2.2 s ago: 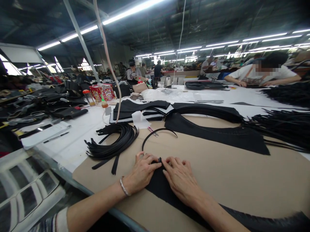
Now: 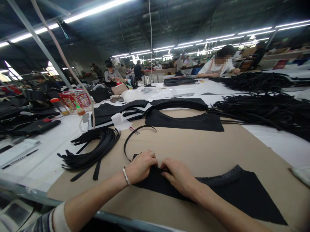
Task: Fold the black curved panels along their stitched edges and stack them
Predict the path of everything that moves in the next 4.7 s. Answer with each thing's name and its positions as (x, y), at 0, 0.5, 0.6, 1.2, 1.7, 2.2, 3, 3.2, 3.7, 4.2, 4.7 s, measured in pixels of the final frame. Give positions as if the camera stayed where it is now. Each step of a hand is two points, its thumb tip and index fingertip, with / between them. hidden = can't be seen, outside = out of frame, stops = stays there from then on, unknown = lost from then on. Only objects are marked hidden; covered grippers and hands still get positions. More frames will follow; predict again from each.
black curved fabric panel: (186, 196) (182, 195) (181, 194) (183, 194) (188, 194) (193, 196) (188, 199) (188, 200) (194, 202) (197, 204) (203, 207)
left hand: (151, 164)/(158, 171) (150, 167)/(160, 171) (150, 168)/(161, 172) (152, 175)/(166, 174) (161, 178)/(175, 177) (172, 182)/(184, 182) (177, 189)/(182, 183) (180, 189)/(190, 187) (184, 194)/(192, 189) (182, 198)/(198, 188) (190, 198)/(206, 189)
right hand: (166, 173)/(163, 172) (168, 175)/(164, 177) (169, 175)/(166, 177) (179, 179)/(176, 184) (188, 182)/(184, 188) (195, 185)/(192, 189) (193, 195)/(189, 186) (193, 192)/(193, 188) (203, 191)/(202, 196) (217, 192)/(213, 197) (229, 194)/(220, 196)

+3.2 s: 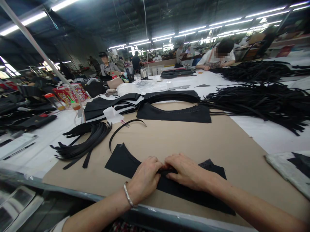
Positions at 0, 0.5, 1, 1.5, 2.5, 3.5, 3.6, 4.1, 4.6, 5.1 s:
black curved fabric panel: (164, 183) (168, 184) (171, 186) (176, 188) (160, 180) (164, 182) (164, 181) (161, 181) (160, 181) (162, 183)
left hand: (158, 174)/(167, 172) (161, 178)/(169, 174) (159, 182)/(175, 173) (167, 182)/(182, 174) (182, 185)/(194, 175) (197, 182)/(208, 174) (198, 181)/(209, 175) (202, 181)/(212, 171) (202, 182)/(208, 170) (207, 186)/(211, 172)
right hand: (169, 177)/(169, 173) (177, 175)/(176, 179) (189, 176)/(185, 181) (199, 177)/(192, 180) (207, 175)/(204, 179) (223, 174)/(216, 175) (224, 174)/(216, 175) (237, 174)/(218, 169) (234, 178)/(214, 167) (229, 182)/(208, 171)

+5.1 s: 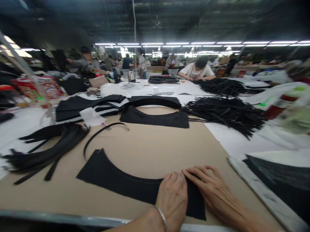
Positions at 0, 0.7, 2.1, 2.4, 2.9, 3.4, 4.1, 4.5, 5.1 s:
black curved fabric panel: (140, 189) (150, 193) (130, 187) (128, 188) (131, 195) (132, 198) stops
left hand: (183, 188)/(187, 175) (142, 194)/(145, 177) (192, 183)/(191, 182) (200, 186)/(194, 185) (196, 183)/(202, 187) (203, 188)/(208, 194) (199, 186)/(205, 194) (200, 187)/(206, 195) (203, 195)/(209, 201)
right hand: (201, 183)/(184, 173) (204, 185)/(184, 176) (196, 185)/(196, 177) (204, 185)/(204, 187) (210, 192)/(205, 192) (209, 196)/(202, 199) (212, 197)/(202, 204) (209, 195)/(203, 201) (213, 202)/(209, 215)

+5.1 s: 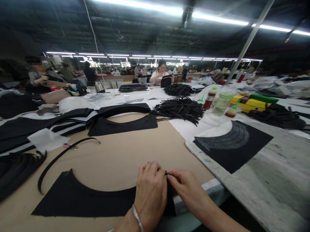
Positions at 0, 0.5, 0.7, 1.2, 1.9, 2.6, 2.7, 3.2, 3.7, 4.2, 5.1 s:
black curved fabric panel: (104, 204) (105, 205) (105, 204) (106, 205) (107, 206) (106, 208) (106, 208) (106, 207) (106, 208) (106, 209) (111, 205)
left hand: (162, 175)/(167, 178) (161, 176)/(167, 182) (159, 173)/(165, 178) (160, 175)/(164, 167) (162, 178)/(169, 181) (161, 181)/(166, 189) (161, 181)/(165, 188) (161, 178)/(166, 184) (161, 179)/(166, 186) (161, 180)/(165, 186) (163, 185)/(171, 183)
right hand: (167, 177)/(166, 188) (168, 178)/(166, 189) (168, 177)/(166, 188) (167, 178)/(169, 179) (168, 178)/(167, 183) (168, 182)/(166, 191) (168, 182)/(166, 190) (170, 181)/(167, 187) (170, 181)/(165, 187) (169, 181)/(165, 188) (175, 175)/(173, 179)

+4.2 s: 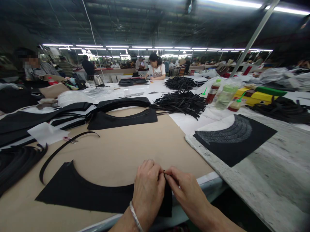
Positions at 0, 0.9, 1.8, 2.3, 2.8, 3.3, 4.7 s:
black curved fabric panel: (104, 199) (110, 196) stops
left hand: (159, 173)/(163, 179) (161, 177)/(170, 175) (159, 182)/(167, 170) stops
right hand: (167, 174)/(163, 180) (173, 168)/(172, 172) (169, 165)/(171, 169) (171, 164)/(170, 168) (171, 163)/(171, 167) (171, 165)/(170, 167) (172, 159)/(169, 159)

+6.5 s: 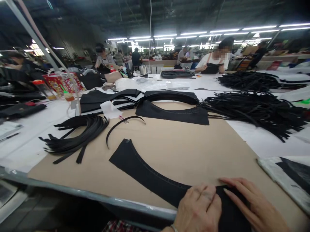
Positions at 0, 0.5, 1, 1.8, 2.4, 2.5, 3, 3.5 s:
black curved fabric panel: (167, 191) (172, 190) (211, 132) (178, 109) (228, 112) stops
black curved fabric panel with glue-coated edge: (298, 182) (298, 182) (298, 182) (298, 182) (298, 182) outside outside hidden
left hand: (216, 212)/(216, 192) (170, 183)/(171, 167) (153, 142)/(156, 141) (166, 115)/(167, 113) (295, 182)/outside outside outside outside

